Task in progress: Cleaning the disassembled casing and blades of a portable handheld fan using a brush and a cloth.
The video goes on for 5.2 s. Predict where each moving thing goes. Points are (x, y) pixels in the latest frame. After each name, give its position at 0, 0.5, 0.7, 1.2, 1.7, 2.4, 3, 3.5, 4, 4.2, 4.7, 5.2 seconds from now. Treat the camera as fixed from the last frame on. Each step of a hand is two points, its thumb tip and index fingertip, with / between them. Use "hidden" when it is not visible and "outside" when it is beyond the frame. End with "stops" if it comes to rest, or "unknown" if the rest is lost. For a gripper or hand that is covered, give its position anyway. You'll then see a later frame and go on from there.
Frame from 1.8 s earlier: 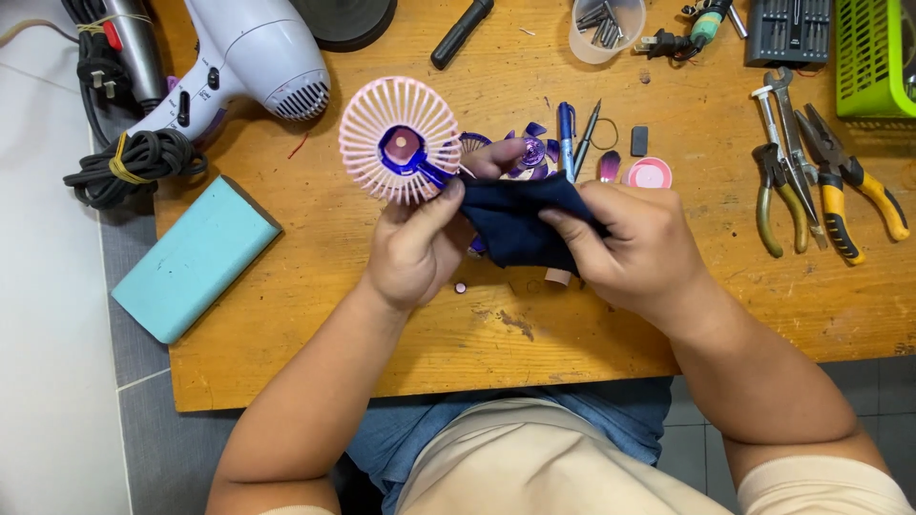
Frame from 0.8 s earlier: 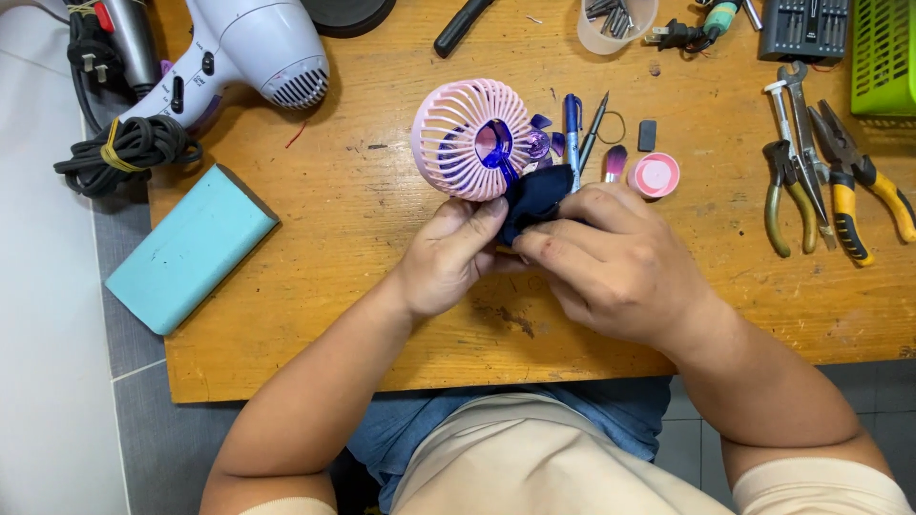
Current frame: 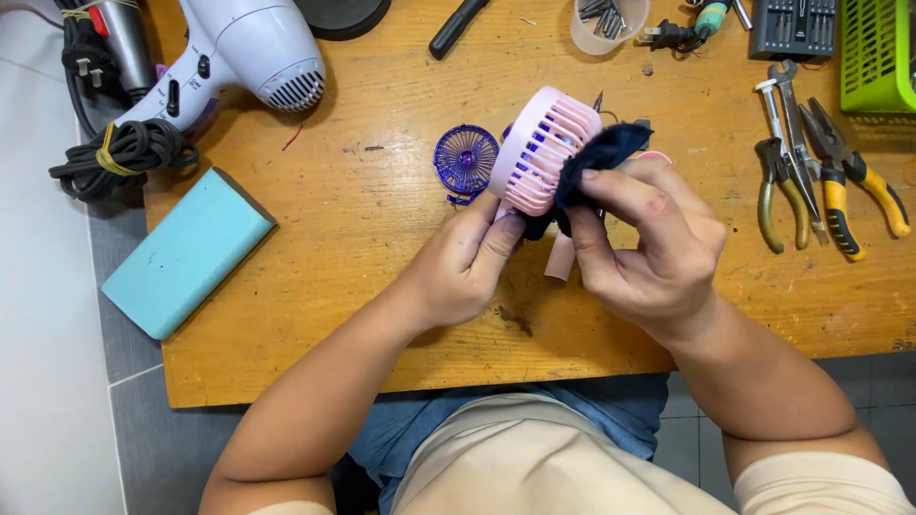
pink handheld fan casing: (541, 154) (436, 91) (411, 79) (434, 93) (496, 112) (538, 150) (536, 145) (531, 143) (536, 150) (536, 147) (538, 151) (510, 127)
dark navy cloth: (594, 164) (790, 135) (779, 101) (768, 101) stops
black-handled makeup brush with pink bristles: (606, 167) (606, 167) (606, 167) (590, 207) (682, 185) (641, 183) (628, 171) (639, 169) (644, 175) (640, 179) (627, 186) (646, 175)
left hand: (517, 221)/(537, 202) (428, 152)/(472, 154) (403, 135)/(459, 135) (411, 138)/(470, 139) (466, 161)/(476, 183) (497, 189)/(504, 213) (496, 188)/(509, 204) (493, 187)/(510, 200) (496, 192)/(519, 198) (496, 194)/(504, 222) (498, 196)/(495, 229) (479, 178)/(483, 207)
right hand: (583, 200)/(595, 176) (831, 100)/(803, 91) (746, 133)/(767, 94) (609, 232)/(595, 230) (689, 166)/(727, 138) (619, 208)/(634, 190) (633, 196)/(651, 177) (638, 198)/(654, 174) (663, 183)/(666, 162) (633, 200)/(646, 180) (598, 216)/(615, 198) (632, 199)/(644, 184)

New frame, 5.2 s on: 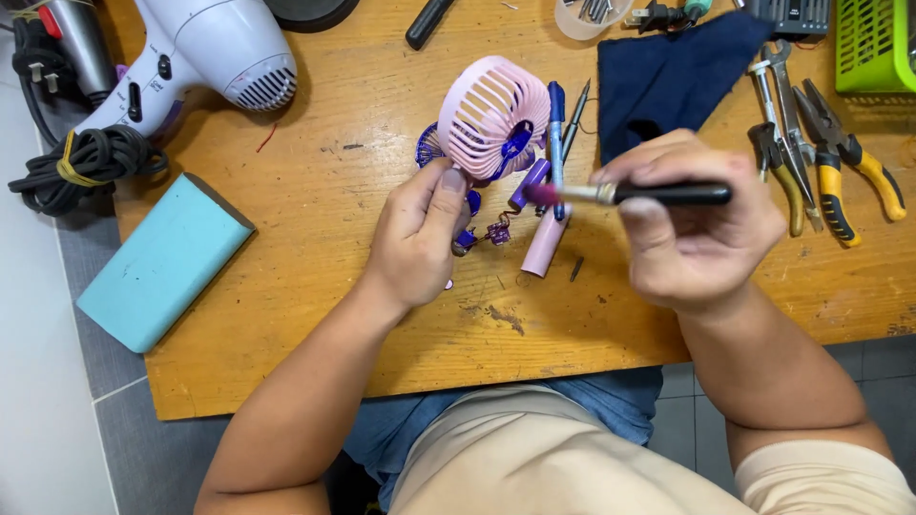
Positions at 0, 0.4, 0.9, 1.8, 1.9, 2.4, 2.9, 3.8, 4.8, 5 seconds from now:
pink handheld fan casing: (492, 124) (516, 138) (511, 140) (506, 139) (510, 138) (519, 145) (520, 143) (531, 154) (526, 154) (527, 167)
black-handled makeup brush with pink bristles: (630, 193) (642, 175) (613, 194) (566, 218) (600, 203) (572, 210) (557, 214) (598, 195) (578, 197) (562, 215)
left hand: (461, 179)/(467, 209) (475, 195)/(484, 202) (462, 177)/(471, 216) (499, 200)/(479, 170) (501, 203)/(477, 177) (499, 212)/(476, 184) (499, 211)/(475, 180) (496, 219)/(479, 180) (486, 219)/(471, 187) (478, 223)/(467, 195)
right hand: (620, 203)/(633, 185) (626, 190)/(663, 166) (602, 203)/(626, 178) (568, 229)/(580, 212) (585, 225)/(604, 207) (574, 221)/(588, 205) (567, 220)/(572, 205) (575, 212)/(582, 193) (569, 215)/(568, 198) (554, 223)/(552, 211)

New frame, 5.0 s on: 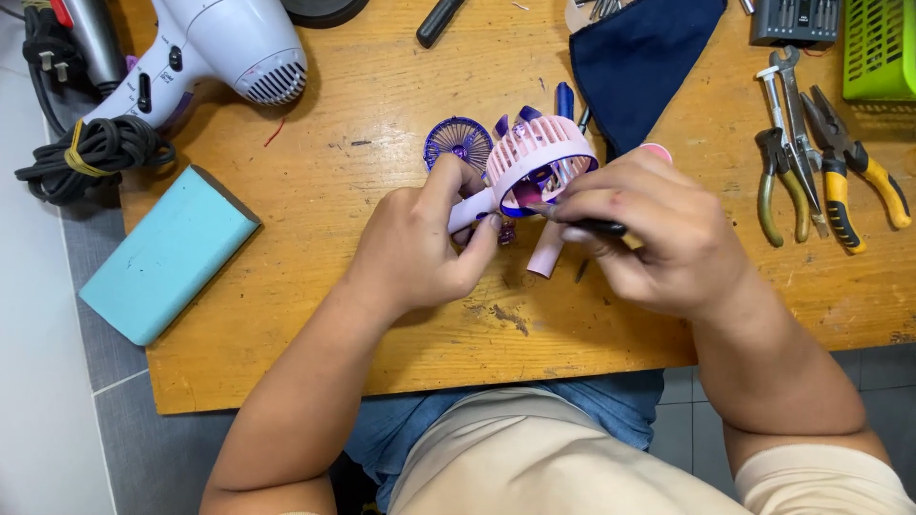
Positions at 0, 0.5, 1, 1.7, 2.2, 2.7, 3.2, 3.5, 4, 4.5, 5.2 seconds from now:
pink handheld fan casing: (534, 169) (534, 165) (516, 158) (517, 168) (513, 177) (513, 171) (520, 174) (522, 171) (513, 166) (514, 165) (536, 161)
black-handled makeup brush with pink bristles: (570, 216) (585, 200) (563, 209) (539, 228) (546, 230) (547, 227) (584, 215) (563, 232) (577, 220) (550, 233) (569, 217)
left hand: (485, 223)/(474, 196) (472, 207)/(475, 162) (486, 183)/(485, 115) (486, 190)/(492, 124) (491, 192)/(498, 130) (491, 188)/(504, 131) (508, 217)/(503, 128) (501, 213)/(494, 155) (494, 213)/(493, 151) (488, 203)/(487, 135) (503, 215)/(497, 132)
right hand: (562, 223)/(560, 212) (577, 202)/(577, 188) (552, 215)/(557, 198) (532, 241)/(537, 221) (545, 236)/(544, 224) (535, 245)/(544, 225) (574, 232)/(576, 213) (565, 243)/(560, 226) (577, 235)/(575, 214) (554, 247)/(549, 229) (564, 231)/(566, 214)

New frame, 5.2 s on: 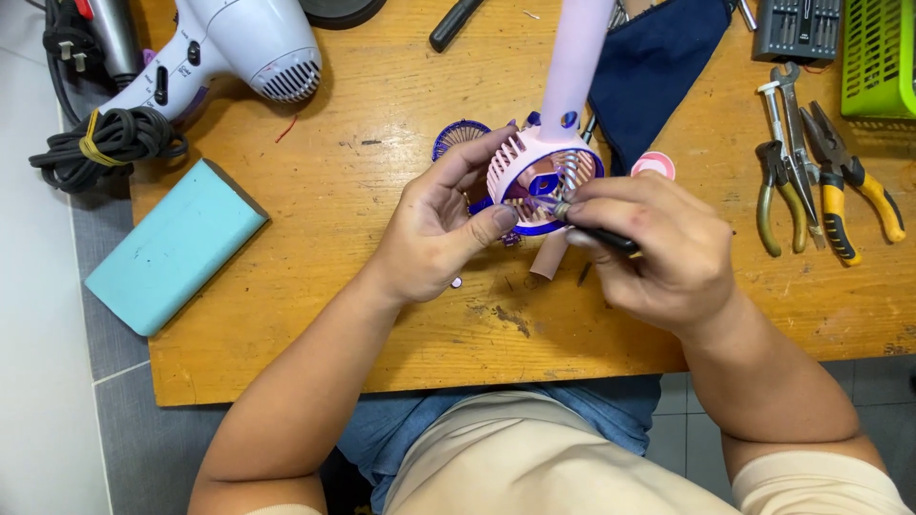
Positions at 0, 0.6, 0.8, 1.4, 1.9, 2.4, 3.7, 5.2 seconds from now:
pink handheld fan casing: (547, 163) (549, 163) (553, 156) (552, 154) (558, 158) (560, 164) (561, 178) (557, 179)
right hand: (573, 232)/(575, 215) (567, 243)/(567, 227) (567, 234)/(563, 219) (581, 234)/(582, 211) (587, 226)/(592, 207) (572, 234)/(576, 221) (585, 231)/(586, 215) (581, 235)/(579, 226)

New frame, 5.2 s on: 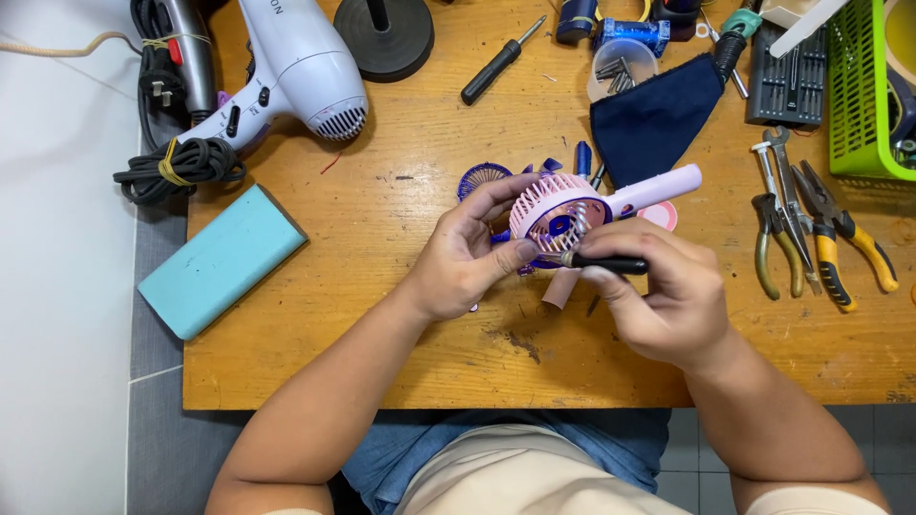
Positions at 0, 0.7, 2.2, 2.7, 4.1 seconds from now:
pink handheld fan casing: (570, 215) (570, 217) (560, 214) (556, 229) (566, 225)
black-handled makeup brush with pink bristles: (584, 262) (585, 263) (609, 247) (589, 260) (610, 246)
right hand: (591, 262)/(588, 254) (591, 262)/(588, 257) (604, 257)/(602, 244) (595, 259)/(587, 253) (613, 252)/(611, 241)

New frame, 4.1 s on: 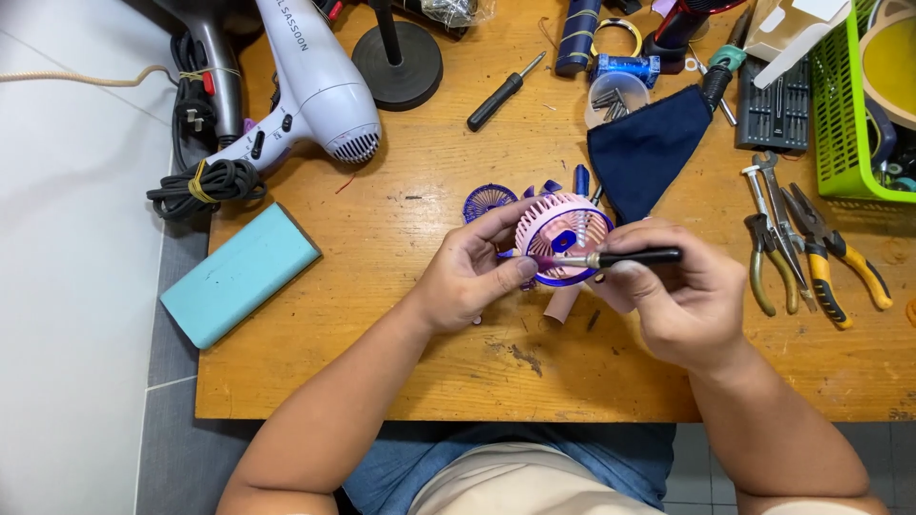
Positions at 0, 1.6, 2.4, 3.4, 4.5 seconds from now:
pink handheld fan casing: (564, 240) (496, 236) (496, 221) (505, 196) (482, 197)
black-handled makeup brush with pink bristles: (604, 259) (510, 227) (524, 207) hidden hidden
translucent plastic pitcher with fruit label: hidden outside outside (664, 388) (663, 279)
left hand: (534, 264)/(539, 200) (496, 244)/(488, 182) (499, 229)/(485, 167) (513, 216)/(497, 157) (520, 228)/(498, 158)
right hand: (606, 264)/(604, 254) outside outside outside (868, 430)/(836, 406)

